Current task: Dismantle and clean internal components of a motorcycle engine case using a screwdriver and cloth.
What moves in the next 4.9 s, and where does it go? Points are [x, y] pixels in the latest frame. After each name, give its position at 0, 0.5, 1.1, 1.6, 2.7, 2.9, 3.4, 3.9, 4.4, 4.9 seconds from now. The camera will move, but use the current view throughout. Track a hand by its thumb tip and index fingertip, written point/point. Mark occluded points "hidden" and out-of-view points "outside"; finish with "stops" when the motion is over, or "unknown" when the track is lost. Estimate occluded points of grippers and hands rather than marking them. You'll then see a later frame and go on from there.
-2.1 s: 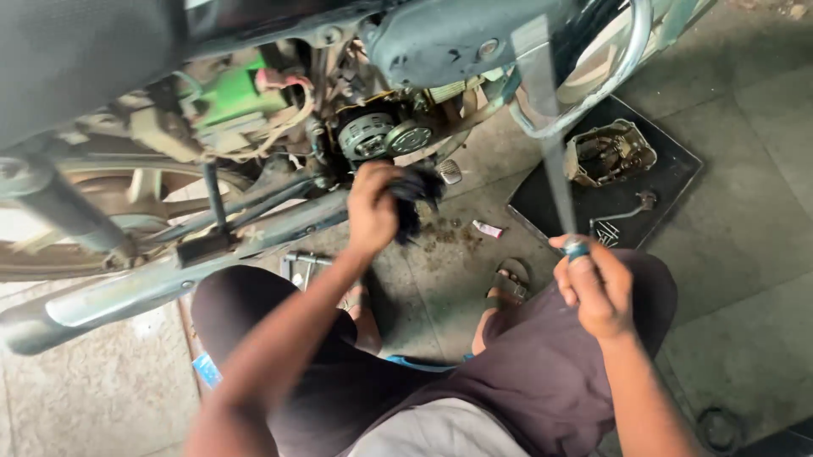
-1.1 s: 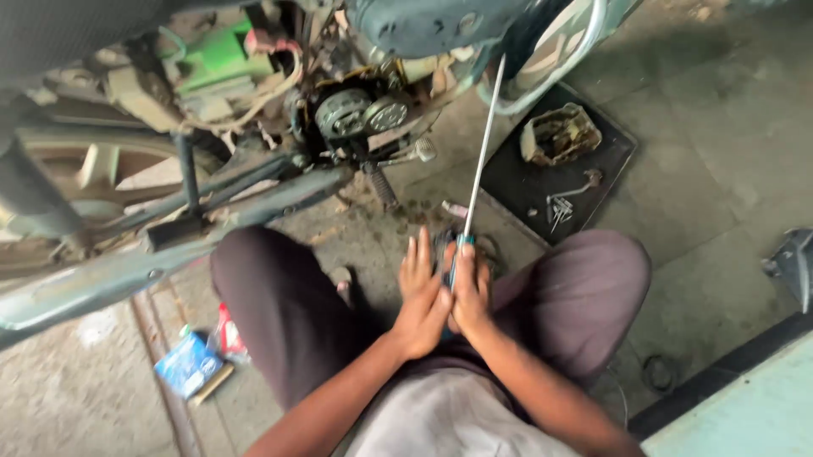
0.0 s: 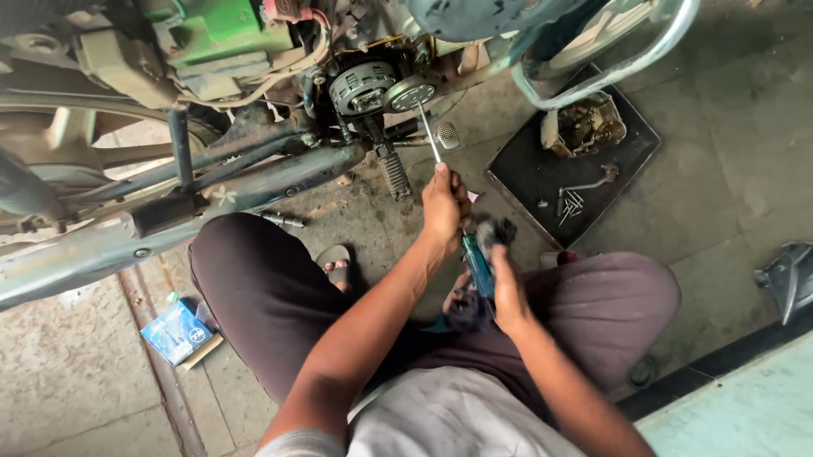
long screwdriver with teal handle: [452, 203] [445, 210] [464, 197] [465, 198] [468, 185] [470, 180] [468, 167] [462, 158] [469, 180] [488, 208]
dark cloth rag: [483, 273] [370, 264] stops
left hand: [435, 161]/[452, 186] [433, 164]/[448, 188] [454, 165]/[470, 185] [453, 162]/[470, 183] [405, 80]/[409, 84] [399, 70]/[413, 75] [407, 68]/[416, 69] [408, 63]/[415, 66] [404, 72]/[421, 77] [439, 127]/[443, 129]
right hand: [493, 252]/[473, 259] [486, 247]/[472, 244] [480, 247]/[470, 247] [480, 249]/[473, 240] [489, 234]/[491, 231] [488, 219]/[493, 220] [486, 208]/[488, 234] [483, 193]/[491, 228] [485, 205]/[484, 238] [516, 263]/[510, 249]

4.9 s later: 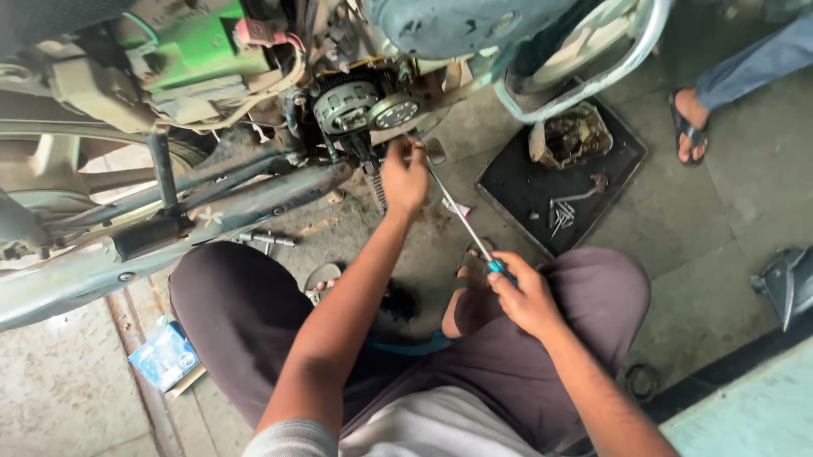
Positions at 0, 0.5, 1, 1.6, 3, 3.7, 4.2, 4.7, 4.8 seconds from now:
long screwdriver with teal handle: [462, 221] [502, 201] [499, 199] [475, 201] [519, 209] [425, 222] [426, 226] [416, 219] [413, 219]
left hand: [411, 140]/[416, 142] [453, 103]/[439, 60] [474, 94]/[451, 63] [396, 135]/[415, 137] [449, 64]/[378, 72] [388, 153]/[404, 159] [396, 154]/[405, 166] [389, 154]/[406, 159] [386, 152]/[405, 156]
right hand: [490, 277]/[485, 261] [517, 251]/[511, 239] [519, 247]/[509, 237] [498, 261]/[497, 233] [543, 262]/[555, 241] [450, 267]/[442, 253] [446, 266]/[442, 251] [425, 263]/[430, 245] [423, 263]/[428, 245]

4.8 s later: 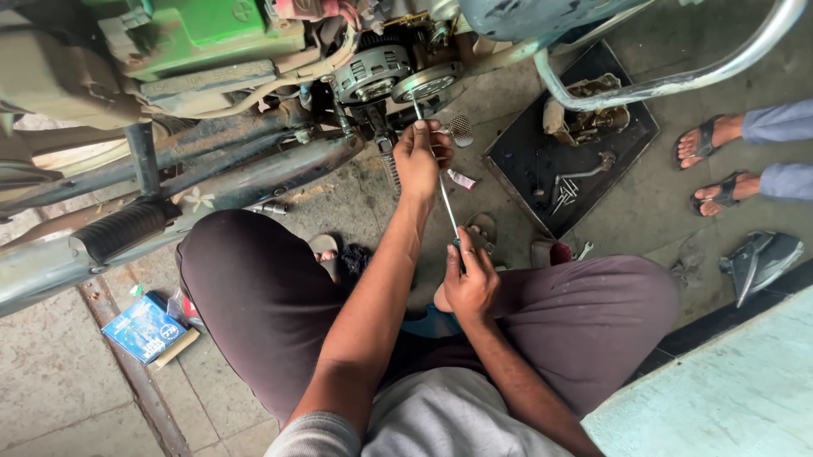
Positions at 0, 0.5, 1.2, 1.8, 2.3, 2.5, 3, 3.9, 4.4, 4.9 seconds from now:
long screwdriver with teal handle: [446, 197] [440, 204] [510, 211] [451, 204] [457, 166] [458, 170] [450, 162] [443, 167] [434, 176] [446, 178]
small metal gear: hidden hidden [744, 358] [729, 301] [716, 254] [604, 89] outside outside outside outside
left hand: [420, 120]/[440, 127] [417, 120]/[436, 123] [442, 204]/[455, 227] [446, 189]/[455, 211] [457, 171]/[470, 197] [463, 174]/[477, 199] [454, 169]/[470, 194] [449, 171]/[464, 194] [439, 179]/[454, 201] [437, 153]/[458, 179]
right hand: [454, 246]/[462, 227] [451, 245]/[448, 229] [624, 279]/[625, 274] [559, 307]/[563, 311] [700, 261]/[722, 245] [599, 96]/[619, 66] outside outside [497, 118]/[486, 141] [461, 235]/[465, 230]

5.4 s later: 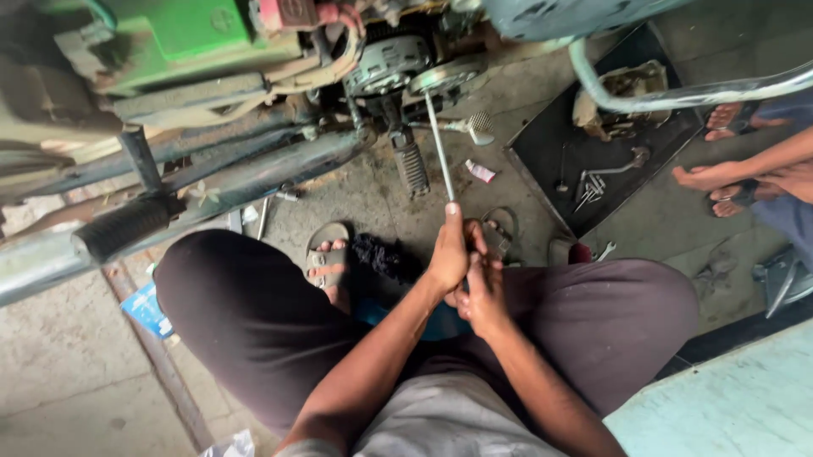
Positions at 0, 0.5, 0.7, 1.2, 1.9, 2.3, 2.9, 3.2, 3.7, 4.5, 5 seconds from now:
long screwdriver with teal handle: [452, 198] [450, 195] [450, 194] [455, 198] [450, 195] [449, 204] [441, 195] [441, 187] [466, 213] [494, 218] [493, 204]
left hand: [447, 206]/[477, 250] [455, 192]/[466, 232] [454, 188]/[464, 228] [435, 210]/[507, 227] [450, 213]/[489, 248] [428, 205]/[490, 223] [437, 221]/[471, 223] [435, 214]/[470, 226] [449, 141]/[462, 142] [486, 135]/[486, 146] [473, 218]/[526, 239]
right hand: [475, 255]/[464, 265] [474, 250]/[457, 274] [462, 261]/[463, 256] [464, 245]/[460, 252] [468, 235]/[465, 269] [455, 241]/[452, 240] [449, 226]/[444, 247] [455, 219]/[453, 254] [476, 273]/[473, 250] [508, 271]/[499, 251] [504, 259]/[495, 267]

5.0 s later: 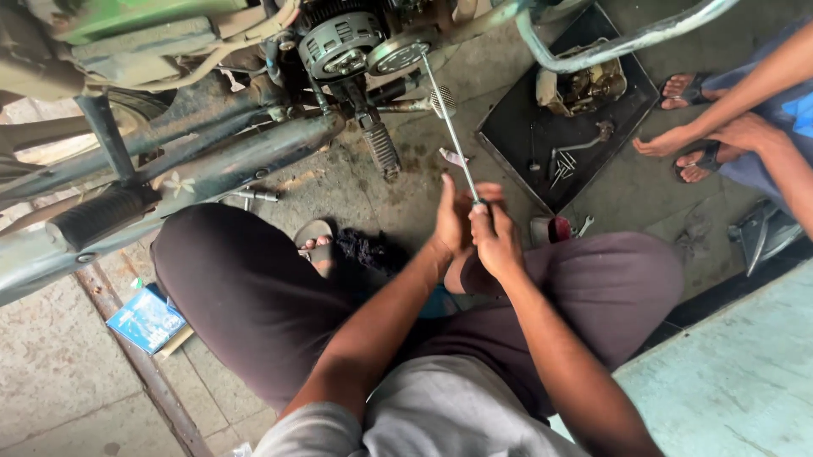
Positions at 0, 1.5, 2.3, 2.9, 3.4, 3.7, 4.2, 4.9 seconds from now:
long screwdriver with teal handle: [460, 155] [446, 130] [455, 173] [447, 176] [438, 164] [446, 152] [441, 162] [440, 148]
left hand: [442, 170]/[496, 184] [445, 147]/[464, 160] [431, 95]/[434, 109] [423, 107]/[432, 115] [453, 178]/[513, 194] [442, 183]/[491, 199] [449, 170]/[513, 180] [458, 179]/[479, 186]
right hand: [477, 205]/[472, 218] [474, 178]/[466, 201] [478, 214]/[468, 231] [456, 227]/[470, 221] [454, 209]/[464, 212] [472, 192]/[468, 222] [453, 198]/[464, 204] [451, 181]/[452, 193]

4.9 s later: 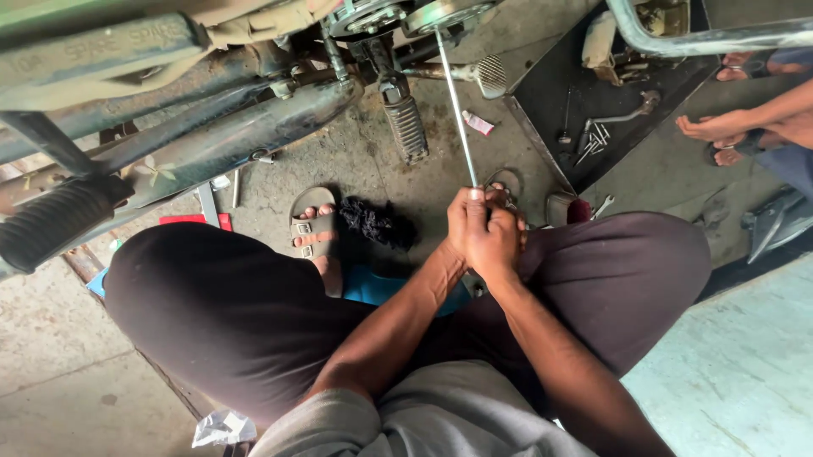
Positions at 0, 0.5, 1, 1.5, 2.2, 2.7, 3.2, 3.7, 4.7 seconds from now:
long screwdriver with teal handle: [465, 150] [470, 148] [463, 155] [515, 187] [519, 192] [511, 181] [506, 176] [499, 168] [514, 158]
left hand: [479, 187]/[501, 200] [478, 189]/[498, 195] [451, 167]/[472, 180] [511, 75]/[515, 82] [466, 145]/[514, 156] [510, 160]/[520, 193] [522, 197]/[566, 269] [496, 187]/[554, 220] [513, 194]/[558, 239]
right hand: [473, 195]/[470, 203] [479, 187]/[475, 220] [474, 193]/[465, 229] [521, 259]/[525, 229] [521, 262]/[541, 247] [528, 270]/[523, 258] [519, 263]/[524, 250] [514, 236]/[500, 253] [523, 222]/[515, 234]

